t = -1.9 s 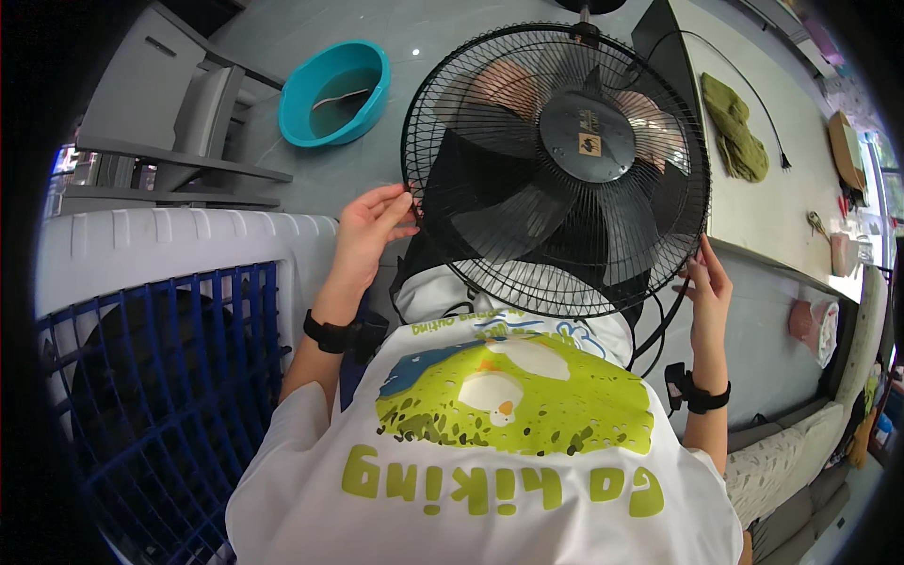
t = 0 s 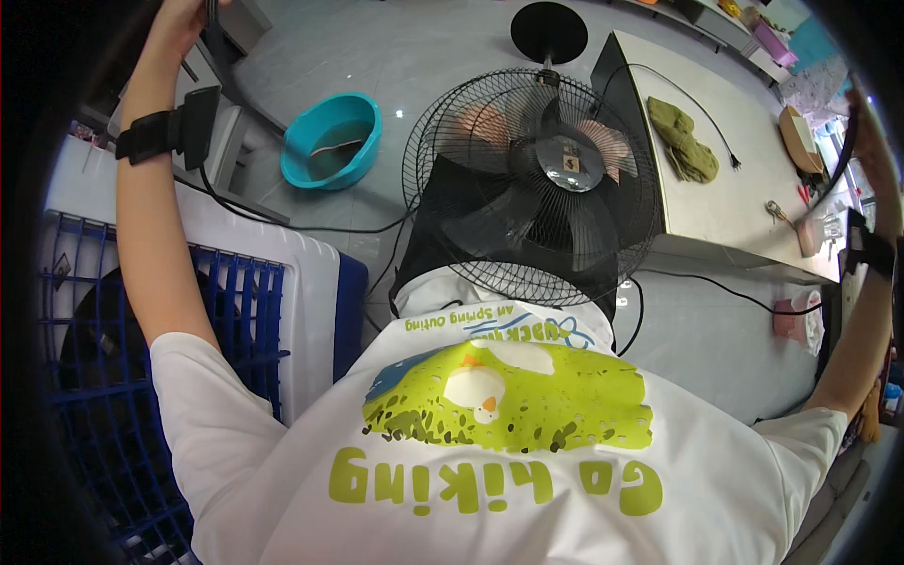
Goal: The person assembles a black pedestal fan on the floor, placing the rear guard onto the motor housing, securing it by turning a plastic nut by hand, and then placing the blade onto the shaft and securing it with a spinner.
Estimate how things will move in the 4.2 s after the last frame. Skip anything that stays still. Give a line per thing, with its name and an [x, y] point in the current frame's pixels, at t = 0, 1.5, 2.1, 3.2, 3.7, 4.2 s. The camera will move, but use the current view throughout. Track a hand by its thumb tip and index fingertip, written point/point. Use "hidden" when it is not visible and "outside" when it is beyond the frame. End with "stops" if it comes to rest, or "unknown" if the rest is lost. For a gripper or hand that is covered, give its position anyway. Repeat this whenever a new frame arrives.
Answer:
black pedestal fan: [554, 172] [554, 172] [554, 172] [536, 175] stops
black fan guard retaining ring: [254, 110] [495, 363] [518, 329] [525, 313] [527, 320] [525, 321]

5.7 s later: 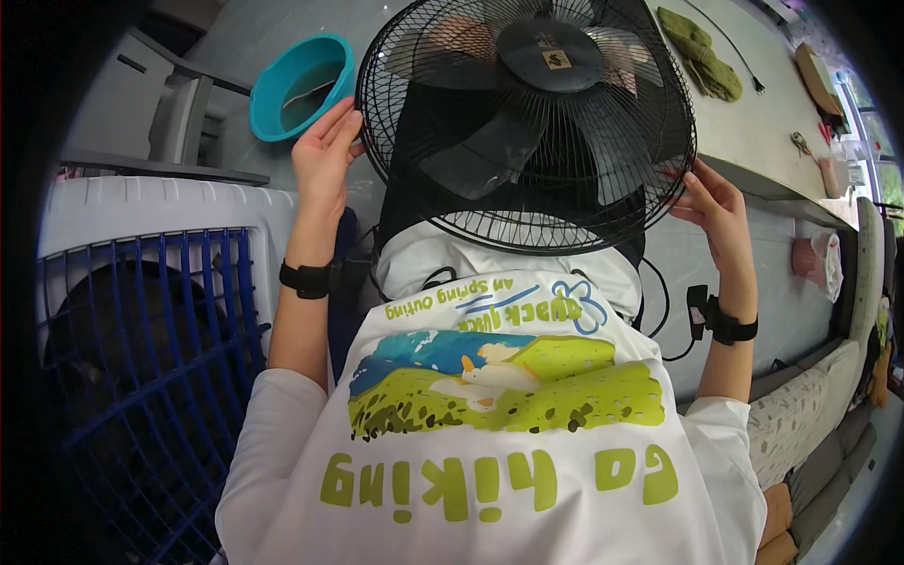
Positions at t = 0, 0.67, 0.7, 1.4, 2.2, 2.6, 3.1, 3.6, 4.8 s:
left hand: [356, 115]/[353, 100] [359, 113]/[353, 98] [359, 113]/[353, 98] [361, 116]/[357, 101] [365, 114]/[361, 95] [366, 114]/[362, 88] [371, 118]/[374, 80] [367, 107]/[373, 76] [356, 108]/[364, 87]
right hand: [689, 174]/[684, 156] [691, 170]/[685, 161] [691, 169]/[683, 160] [694, 167]/[686, 152] [687, 173]/[695, 132] [689, 171]/[695, 135] [688, 171]/[693, 136] [688, 171]/[693, 136] [689, 164]/[690, 128]

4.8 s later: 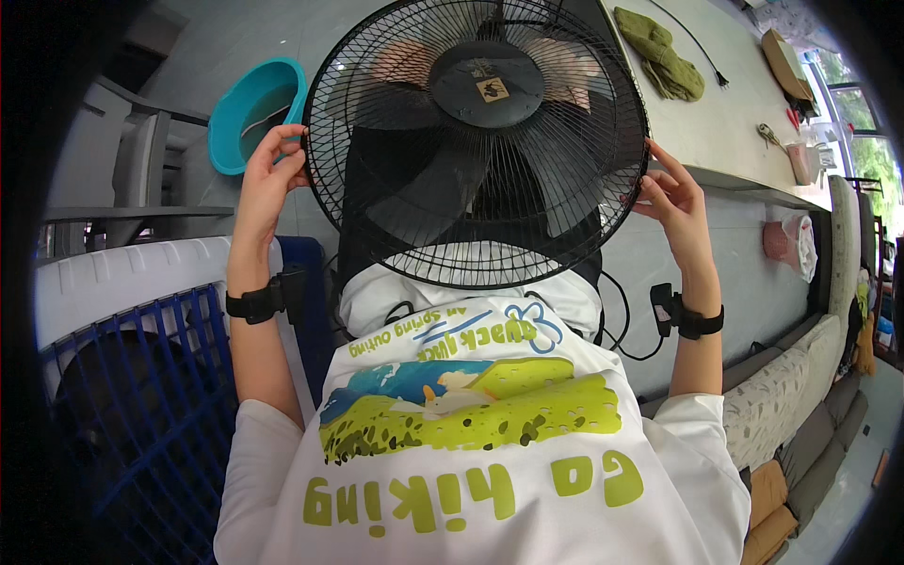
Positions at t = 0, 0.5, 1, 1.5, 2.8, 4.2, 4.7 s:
black fan guard retaining ring: [477, 287] [477, 286] [476, 287] [478, 288] [499, 292] [483, 290] [490, 296]
left hand: [303, 152]/[309, 129] [304, 152]/[308, 131] [304, 152]/[308, 131] [302, 154]/[308, 131] [304, 113]/[311, 107] [303, 99]/[312, 90] [302, 97]/[312, 87]
right hand: [645, 179]/[646, 140] [648, 175]/[651, 146] [646, 171]/[646, 141] [646, 171]/[647, 141] [654, 121]/[647, 128] [651, 117]/[641, 96] [653, 119]/[644, 98]

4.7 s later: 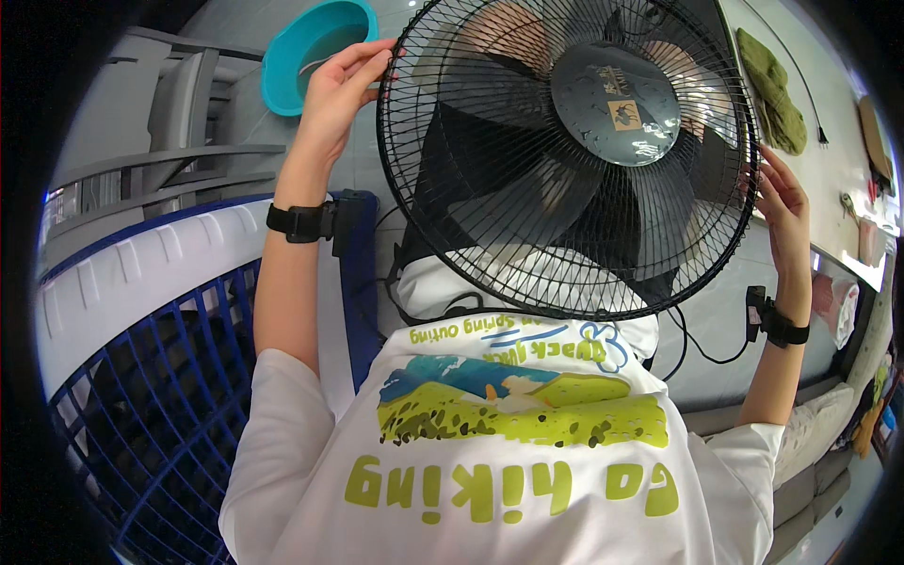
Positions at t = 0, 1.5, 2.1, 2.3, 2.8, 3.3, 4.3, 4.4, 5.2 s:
black fan guard retaining ring: [562, 318] [560, 318] [559, 322] [559, 324] [567, 324] [574, 326] [579, 331] [578, 330] [518, 306]
left hand: [383, 54]/[395, 42] outside outside outside outside outside outside outside outside
right hand: [761, 174]/[756, 146] [744, 87]/[733, 93] [689, 18]/[684, 28] outside/[664, 12] outside outside outside outside [735, 5]/outside

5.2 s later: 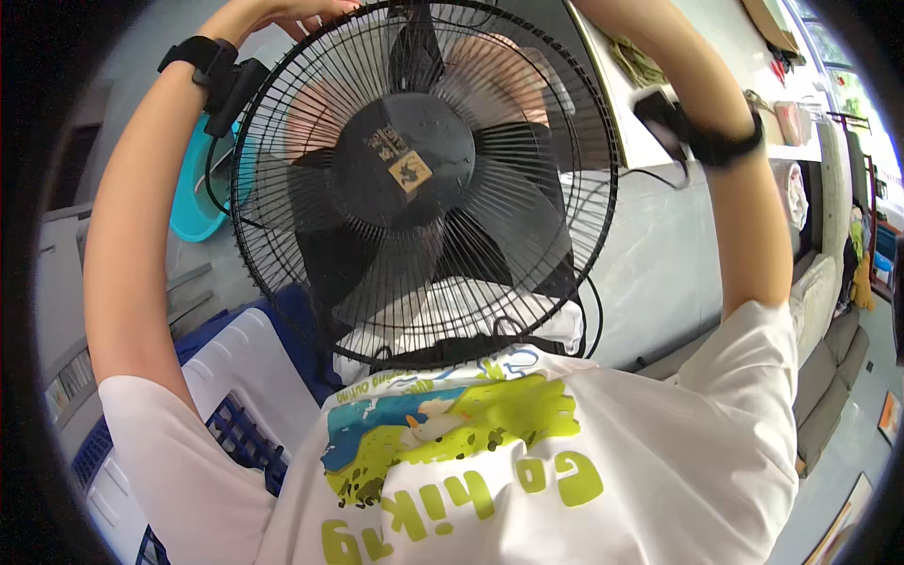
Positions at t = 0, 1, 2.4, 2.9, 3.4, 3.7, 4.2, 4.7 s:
black pedestal fan: [412, 169] [409, 158] [398, 161] [402, 147] [402, 145] [416, 136] [412, 141] [409, 142]
black fan guard retaining ring: [427, 364] [429, 330] [417, 354] [411, 347] [421, 338] [467, 318] [488, 314] [490, 314]
small metal screw: hidden hidden hidden hidden [744, 111] [748, 118] [747, 98] outside
left hand: [353, 10]/[351, 12] [359, 1]/[345, 11] [344, 11]/[331, 23] [341, 15]/[340, 19] [328, 16]/[323, 19] [344, 7]/[342, 5] [350, 10]/[346, 10] [360, 8]/[359, 6]
right hand: outside [530, 306]/[532, 303] [657, 181]/[656, 181] [752, 136]/[754, 135] [743, 116]/[748, 116] [748, 121]/[748, 123] [737, 96]/[743, 102] outside

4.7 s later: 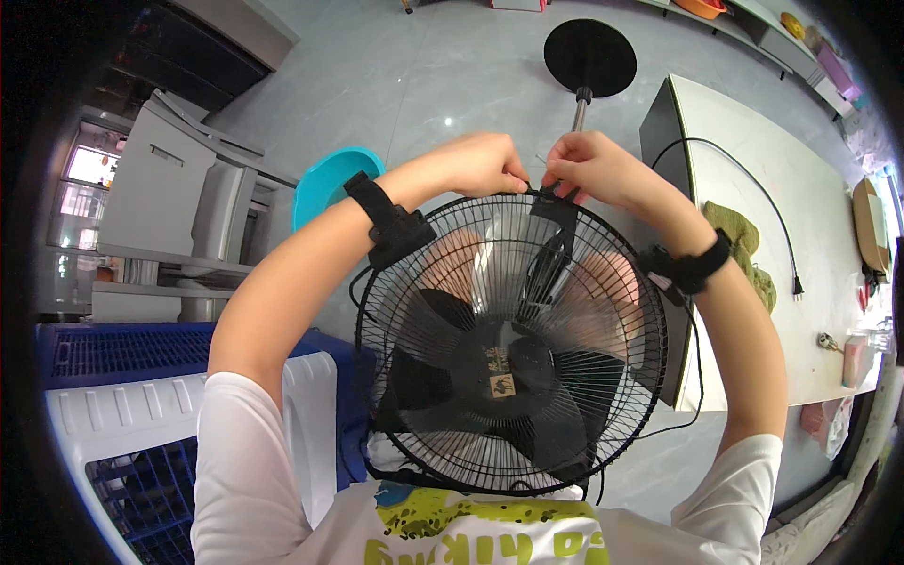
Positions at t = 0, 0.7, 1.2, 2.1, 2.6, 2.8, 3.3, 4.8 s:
black fan guard retaining ring: [501, 492] [496, 491] [497, 493] [501, 491] [501, 493] [501, 493] [499, 492] [477, 487]
small metal screw: [541, 160] [543, 186] [534, 182] [539, 187] [538, 189] [538, 189] [536, 189] [527, 187]
left hand: [523, 189]/[523, 181] [519, 189]/[521, 184] [518, 192]/[520, 184] [520, 190]/[522, 184] [520, 190]/[522, 184] [519, 191]/[520, 185] [519, 190]/[521, 183] [493, 190]/[497, 189]
right hand: [553, 165]/[552, 172] [548, 170]/[542, 165] [544, 175]/[546, 175] [547, 186]/[548, 177] [547, 186]/[551, 175] [546, 187]/[549, 175] [544, 188]/[548, 174] [535, 188]/[545, 174]

